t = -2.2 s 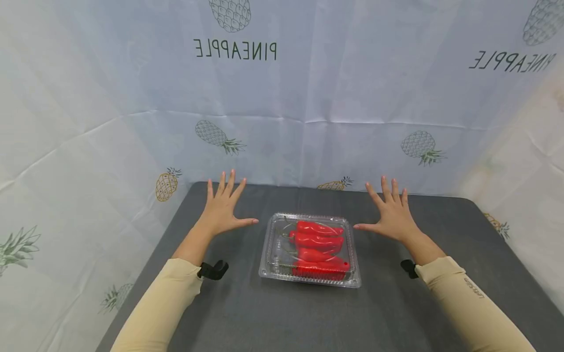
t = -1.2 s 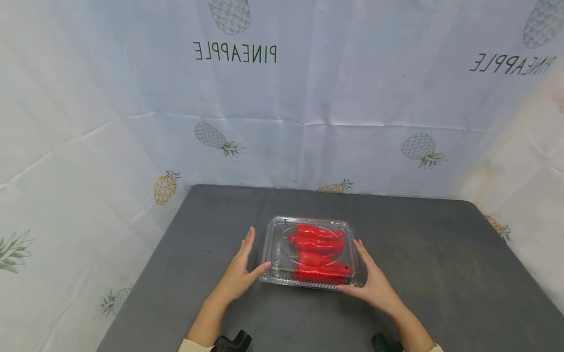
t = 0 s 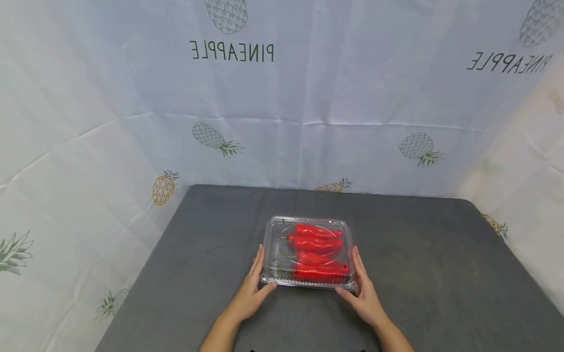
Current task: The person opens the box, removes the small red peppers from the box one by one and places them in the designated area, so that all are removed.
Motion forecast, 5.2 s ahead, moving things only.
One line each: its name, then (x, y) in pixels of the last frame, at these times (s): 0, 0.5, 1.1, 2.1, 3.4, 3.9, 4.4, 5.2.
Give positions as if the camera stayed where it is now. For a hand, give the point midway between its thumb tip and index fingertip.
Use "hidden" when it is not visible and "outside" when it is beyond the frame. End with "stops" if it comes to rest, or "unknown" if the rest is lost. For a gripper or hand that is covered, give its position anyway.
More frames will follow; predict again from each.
right hand: (346, 270) (351, 272) (352, 273) (352, 270) (341, 232) (329, 223) (319, 230) (313, 232)

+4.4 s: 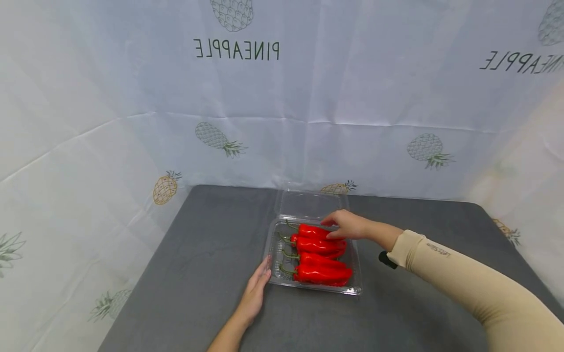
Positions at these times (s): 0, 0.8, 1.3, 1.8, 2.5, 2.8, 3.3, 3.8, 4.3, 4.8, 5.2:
small red pepper: (320, 233) (318, 231) (318, 231) (317, 231) (317, 228) (313, 222) (312, 226) (323, 217) (345, 198) (361, 194) (367, 195)
right hand: (324, 233) (318, 235) (319, 236) (319, 238) (319, 233) (314, 228) (315, 226) (325, 215) (349, 195) (369, 191) (376, 191)

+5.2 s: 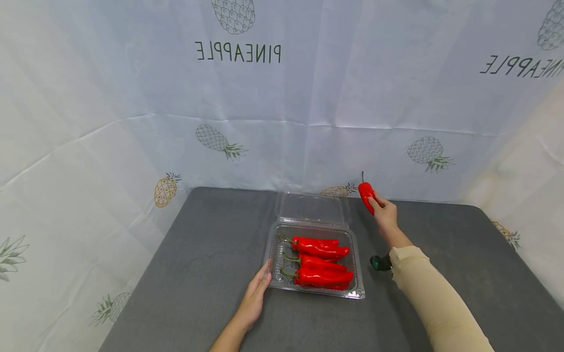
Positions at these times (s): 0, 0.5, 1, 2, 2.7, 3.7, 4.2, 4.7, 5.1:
small red pepper: (368, 198) (364, 202) (360, 210) stops
right hand: (377, 194) (373, 200) (367, 208) (371, 211) (362, 203) (321, 237) (315, 250) stops

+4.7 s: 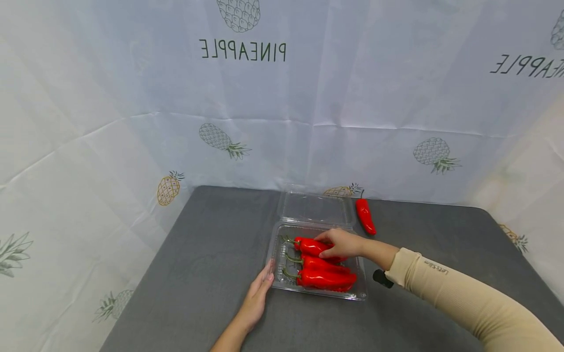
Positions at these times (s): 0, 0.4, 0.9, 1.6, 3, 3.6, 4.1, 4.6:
small red pepper: (323, 249) (323, 249) (321, 244) (329, 237) (363, 214) (375, 209) (386, 208) (390, 207)
right hand: (317, 252) (316, 253) (315, 245) (325, 232) (364, 207) (379, 203) (390, 200) (398, 201)

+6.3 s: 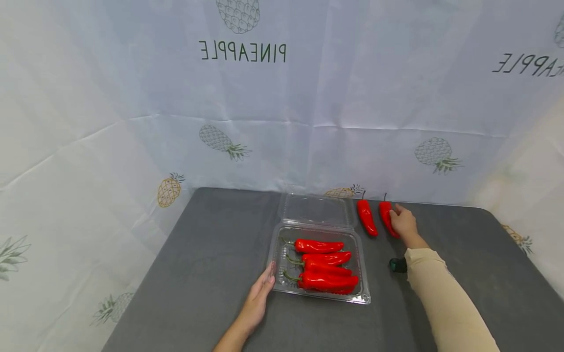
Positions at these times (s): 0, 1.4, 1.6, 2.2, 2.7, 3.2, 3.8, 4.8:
small red pepper: (328, 269) (328, 269) (328, 269) (328, 269) (327, 268) (327, 267) (327, 266) (323, 258)
right hand: (398, 208) (354, 221) (344, 229) (326, 256) (322, 268) (321, 270) (321, 269) (314, 253)

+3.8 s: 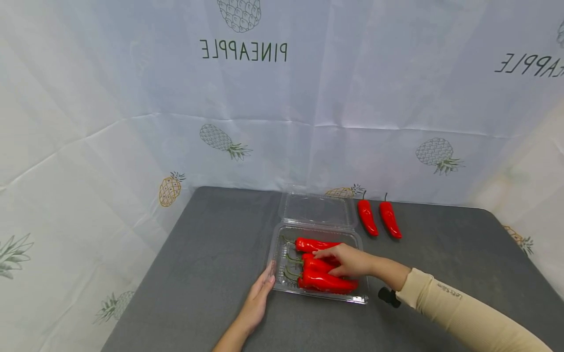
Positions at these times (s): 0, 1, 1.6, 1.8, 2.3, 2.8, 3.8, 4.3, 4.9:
small red pepper: (327, 266) (323, 258) (326, 251) (329, 245) (341, 235) (358, 224) (393, 210) (401, 207) (408, 210)
right hand: (322, 269) (314, 253) (320, 252) (324, 249) (337, 238) (356, 214) (399, 203) (410, 201) (417, 204)

